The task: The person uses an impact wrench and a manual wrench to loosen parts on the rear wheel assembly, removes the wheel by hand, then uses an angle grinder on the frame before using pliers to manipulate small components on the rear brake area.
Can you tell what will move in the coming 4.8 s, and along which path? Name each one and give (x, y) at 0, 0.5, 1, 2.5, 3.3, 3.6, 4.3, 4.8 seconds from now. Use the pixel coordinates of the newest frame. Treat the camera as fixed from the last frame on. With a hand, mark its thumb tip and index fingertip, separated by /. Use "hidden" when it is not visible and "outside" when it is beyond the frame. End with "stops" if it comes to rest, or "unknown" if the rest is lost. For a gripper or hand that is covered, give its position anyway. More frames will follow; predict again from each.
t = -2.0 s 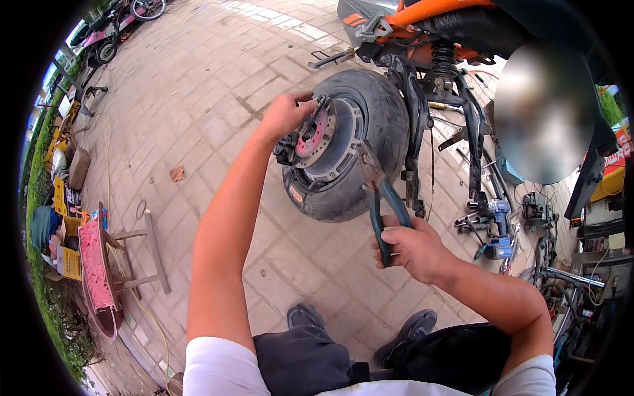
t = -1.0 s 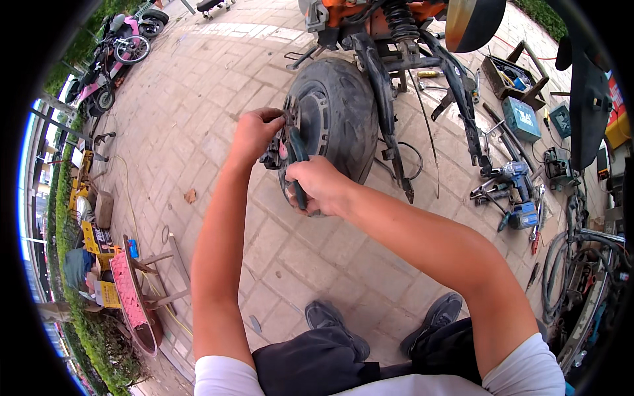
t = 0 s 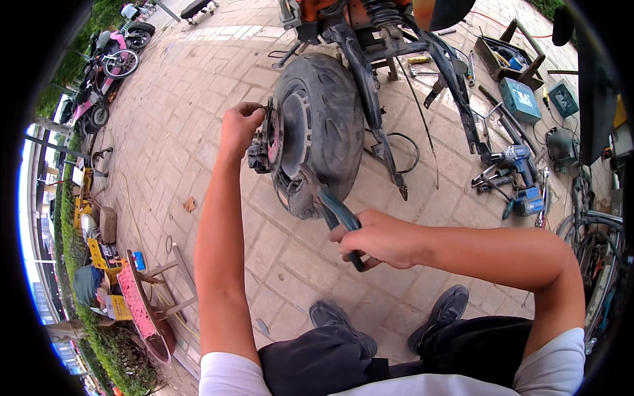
pliers with dark teal handles: (325, 203) (385, 263) (385, 261) (378, 260) (378, 261) (380, 260) (389, 248) (465, 227)
small dark metal bolt: hidden hidden hidden hidden hidden (262, 114) (271, 135) (458, 187)
left hand: (261, 113)/(261, 112) (264, 112)/(263, 109) (266, 111)/(263, 110) (260, 115)/(256, 112) (265, 114)/(260, 111) (265, 113)/(260, 110) (273, 138)/(269, 129) (454, 200)/(451, 185)
right hand: (338, 247)/(339, 247) (411, 305)/(394, 300) (411, 304)/(394, 299) (401, 306)/(385, 301) (404, 306)/(388, 299) (404, 305)/(388, 299) (415, 295)/(393, 269) (465, 292)/(455, 254)

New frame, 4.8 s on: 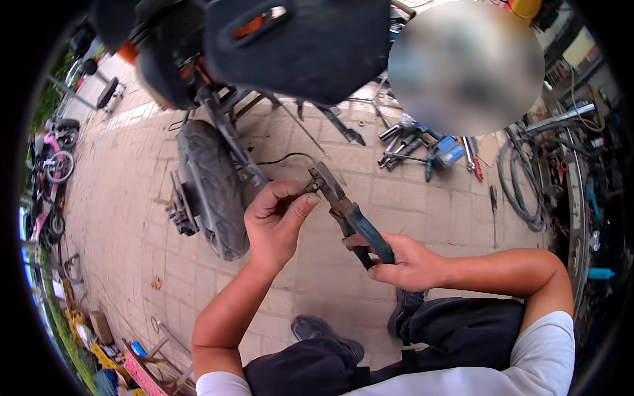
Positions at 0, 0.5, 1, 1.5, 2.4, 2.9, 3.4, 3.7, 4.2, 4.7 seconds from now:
pliers with dark teal handles: (347, 215) (443, 195) (441, 211) (426, 201) (399, 246) (447, 224) (424, 225) (460, 225) (474, 246) (472, 253)
small dark metal bolt: (310, 186) (418, 148) (431, 167) (419, 167) (381, 222) hidden hidden hidden hidden hidden
left hand: (311, 198)/(304, 187) (416, 160)/(412, 149) (430, 175)/(440, 161) (424, 171)/(427, 163) (388, 229)/(385, 214) (446, 208)/(445, 197) (425, 235)/(432, 229) (458, 232)/(464, 232) (471, 256)/(474, 260) (466, 250)/(476, 265)
right hand: (376, 271)/(349, 242) (459, 259)/(436, 224) (459, 261)/(442, 236) (448, 236)/(432, 212) (430, 267)/(407, 257) (460, 255)/(452, 237) (431, 254)/(439, 220) (481, 245)/(484, 234) (474, 237)/(461, 236) (506, 247)/(507, 248)

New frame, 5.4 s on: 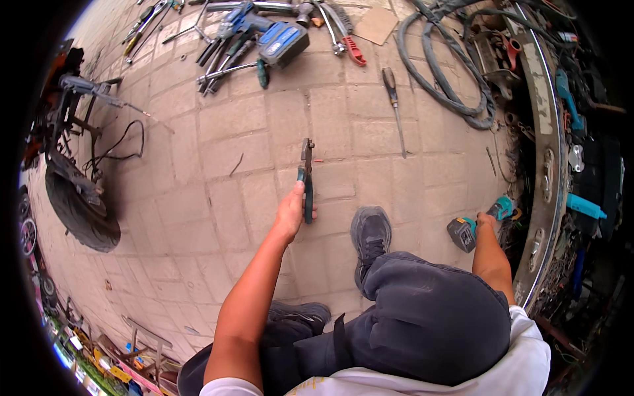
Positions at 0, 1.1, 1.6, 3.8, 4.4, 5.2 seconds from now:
pliers with dark teal handles: (306, 178) (214, 276) (215, 287) (235, 272) (233, 293) (209, 300)
small dark metal bolt: (312, 145) (191, 261) (190, 278) (208, 284) (210, 304) (191, 302)
teal cordless angle grinder: (482, 220) (214, 238) (220, 255) (221, 192) stops
left hand: (299, 180)/(310, 191) (208, 280)/(225, 273) (220, 288)/(218, 281) (212, 283)/(210, 280) (208, 297)/(207, 296) (190, 309)/(187, 294)
right hand: (481, 214)/(485, 220) (238, 243)/(243, 227) (236, 259)/(245, 251) (232, 280)/(235, 273) (239, 297)/(237, 291) (210, 308)/(217, 305)

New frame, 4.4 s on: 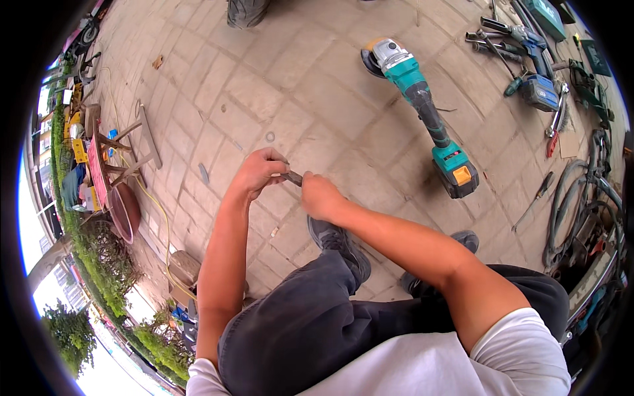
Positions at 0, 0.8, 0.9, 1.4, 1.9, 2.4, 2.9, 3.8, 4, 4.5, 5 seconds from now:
pliers with dark teal handles: (305, 185) (300, 174) (302, 172) (303, 165) (297, 159) (287, 166) (289, 176) (295, 185) (296, 182) (297, 185) (296, 190)
small dark metal bolt: (280, 174) (277, 157) (279, 156) (278, 148) (286, 138) (269, 139) (267, 149) (276, 160) (280, 157) (281, 160) (279, 166)
left hand: (288, 167)/(285, 164) (273, 162)/(283, 145) (278, 162)/(286, 143) (280, 157)/(287, 138) (281, 146)/(288, 129) (277, 152)/(275, 137) (280, 163)/(277, 147) (285, 171)/(282, 159) (289, 170)/(284, 162) (287, 172)/(287, 163) (285, 178)/(284, 168)
right hand: (308, 194)/(310, 186) (297, 184)/(299, 186) (301, 183)/(303, 185) (304, 178)/(302, 180) (297, 168)/(301, 163) (280, 158)/(282, 150) (272, 151)/(277, 156) (294, 191)/(289, 173) (291, 195)/(288, 175) (295, 201)/(295, 180) (296, 211)/(302, 192)

